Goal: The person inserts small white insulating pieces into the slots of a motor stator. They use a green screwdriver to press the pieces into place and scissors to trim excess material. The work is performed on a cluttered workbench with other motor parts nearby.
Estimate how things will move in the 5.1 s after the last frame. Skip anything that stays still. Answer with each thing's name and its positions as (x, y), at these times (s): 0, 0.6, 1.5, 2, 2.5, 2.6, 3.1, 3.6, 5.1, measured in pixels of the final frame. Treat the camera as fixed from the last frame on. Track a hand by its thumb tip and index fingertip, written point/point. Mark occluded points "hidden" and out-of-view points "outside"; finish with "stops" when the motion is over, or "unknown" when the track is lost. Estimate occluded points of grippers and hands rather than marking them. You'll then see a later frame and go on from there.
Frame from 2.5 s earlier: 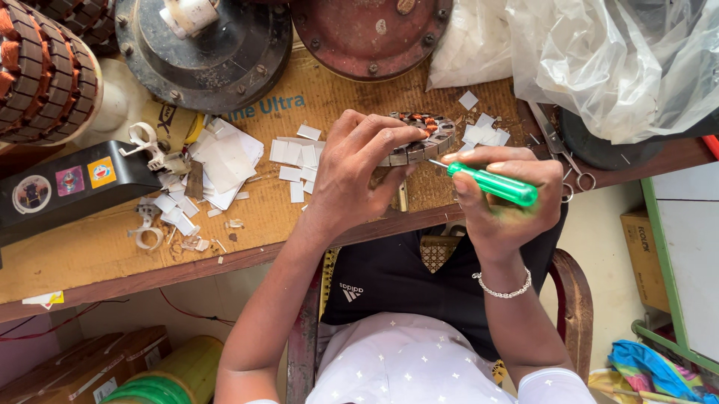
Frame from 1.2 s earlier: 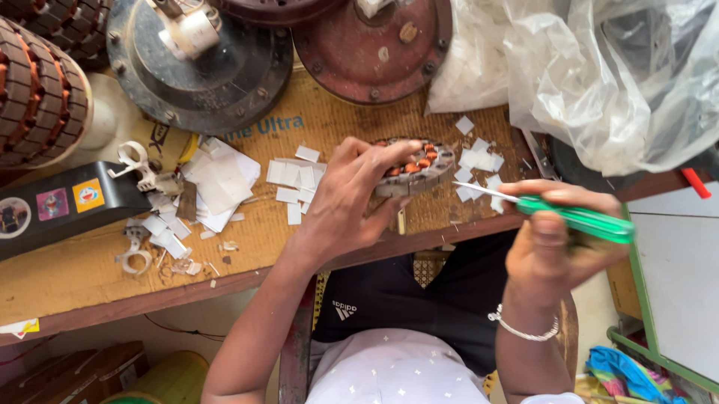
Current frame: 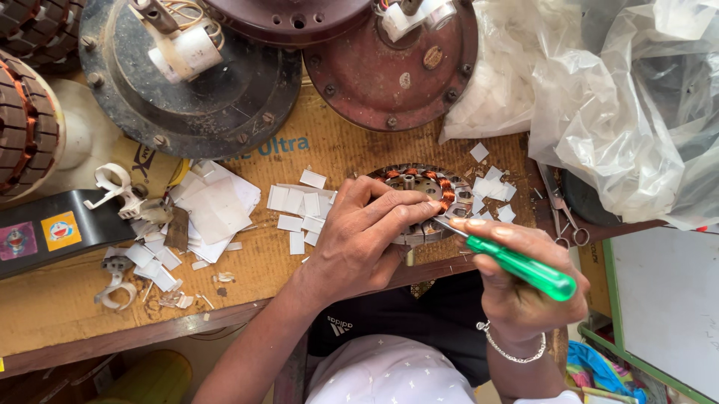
copper-wound stator with shaft: (418, 203) (417, 206) (417, 233) (443, 270) (448, 292) (446, 277) (432, 220) (433, 222) (441, 228)
green screwdriver: (503, 257) (571, 238) (444, 229) stops
left hand: (399, 242)/(435, 204) (403, 251)/(429, 199) (381, 239)/(394, 217) (417, 282)/(423, 275) (408, 292)/(424, 285) (401, 278)/(422, 264) (388, 228)/(412, 201) (410, 224)/(455, 192) (422, 248)/(455, 212)
right hand: (483, 250)/(506, 223) (584, 245)/(574, 225) (491, 276)/(488, 265) (484, 296)/(508, 266) (480, 274)/(501, 252) (479, 253)/(492, 226) (432, 255)/(442, 235) (442, 239)/(443, 219) (449, 257)/(464, 195)

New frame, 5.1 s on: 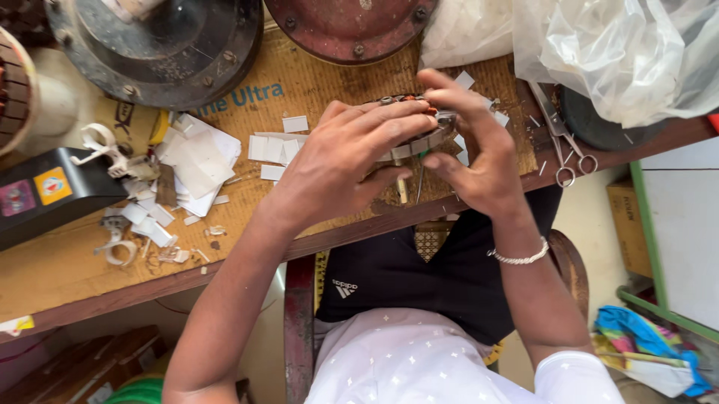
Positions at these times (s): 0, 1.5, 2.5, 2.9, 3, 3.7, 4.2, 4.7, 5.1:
copper-wound stator with shaft: (402, 128) (399, 148) stops
metal scissors: (558, 132) (558, 132) (546, 151) (542, 220) (502, 249) (491, 259) (507, 251) (512, 260) (495, 265)
small white insulating piece: hidden hidden (472, 239) (506, 233) (509, 232) (495, 232) (491, 212) (498, 236) (503, 237)
left hand: (398, 169)/(420, 118) (423, 199)/(419, 167) (465, 242)/(467, 232) (503, 230)/(504, 224) (506, 229)/(505, 223) (496, 227)/(494, 226) (489, 210)/(485, 207) (493, 235)/(496, 220) (497, 234)/(499, 224)
right hand: (415, 160)/(424, 93) (541, 185)/(538, 172) (557, 202)/(587, 167) (518, 273)/(514, 243) (492, 294)/(487, 267) (476, 323)/(461, 276) (477, 308)/(469, 265) (485, 325)/(467, 260) (471, 334)/(454, 274)

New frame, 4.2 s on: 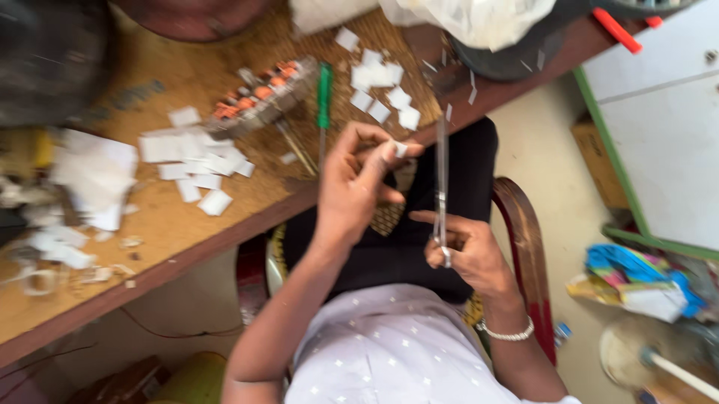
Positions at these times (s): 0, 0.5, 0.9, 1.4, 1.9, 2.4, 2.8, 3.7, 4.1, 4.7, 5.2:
metal scissors: (442, 193) (437, 197) (423, 207) (419, 208) (480, 140) (444, 73) (460, 70) stops
small white insulating piece: (399, 149) (408, 171) (412, 171) (408, 170) (383, 161) (380, 188) (366, 174) (349, 173) (354, 177) (363, 184) (351, 196)
left hand: (394, 147)/(394, 146) (402, 171)/(404, 156) (405, 169)/(406, 159) (403, 167)/(402, 156) (378, 160)/(380, 156) (372, 188)/(375, 179) (356, 182)/(354, 174) (337, 177)/(333, 172) (356, 178)/(348, 169) (356, 189)/(351, 180) (342, 206)/(342, 197)
right hand: (421, 255)/(413, 217) (418, 266)/(403, 209) (409, 279)/(393, 227) (406, 277)/(394, 233) (471, 196)/(466, 161) (463, 81)/(458, 65) (370, 179)/(366, 163) (348, 174)/(353, 161) (367, 181)/(367, 169) (365, 181)/(373, 166) (350, 211)/(355, 201)

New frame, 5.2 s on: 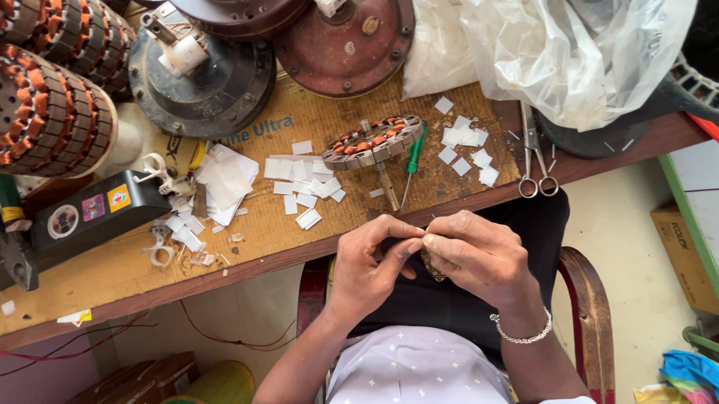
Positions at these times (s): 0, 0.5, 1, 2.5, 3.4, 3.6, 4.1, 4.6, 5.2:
copper-wound stator with shaft: (373, 144) (373, 144) (373, 144) (373, 144) (384, 162) (378, 158) (373, 150) (375, 145) (376, 151)
small white insulating piece: (426, 236) (409, 241) (412, 255) (465, 241) (423, 179) (408, 161) (387, 159) (386, 150) (379, 157)
left hand: (416, 243)/(417, 236) (405, 239)/(395, 242) (405, 253)/(396, 246) (376, 197)/(368, 133) (381, 173)/(380, 149) (380, 170)/(376, 145) (378, 166)/(377, 125) (375, 158)/(378, 128) (371, 171)/(378, 137)
right hand: (424, 248)/(431, 238) (413, 243)/(418, 231) (410, 255)/(417, 240) (476, 243)/(469, 232) (425, 175)/(437, 171) (408, 160)/(420, 156) (404, 158)/(394, 153) (396, 152)/(396, 143) (394, 156)/(389, 151)

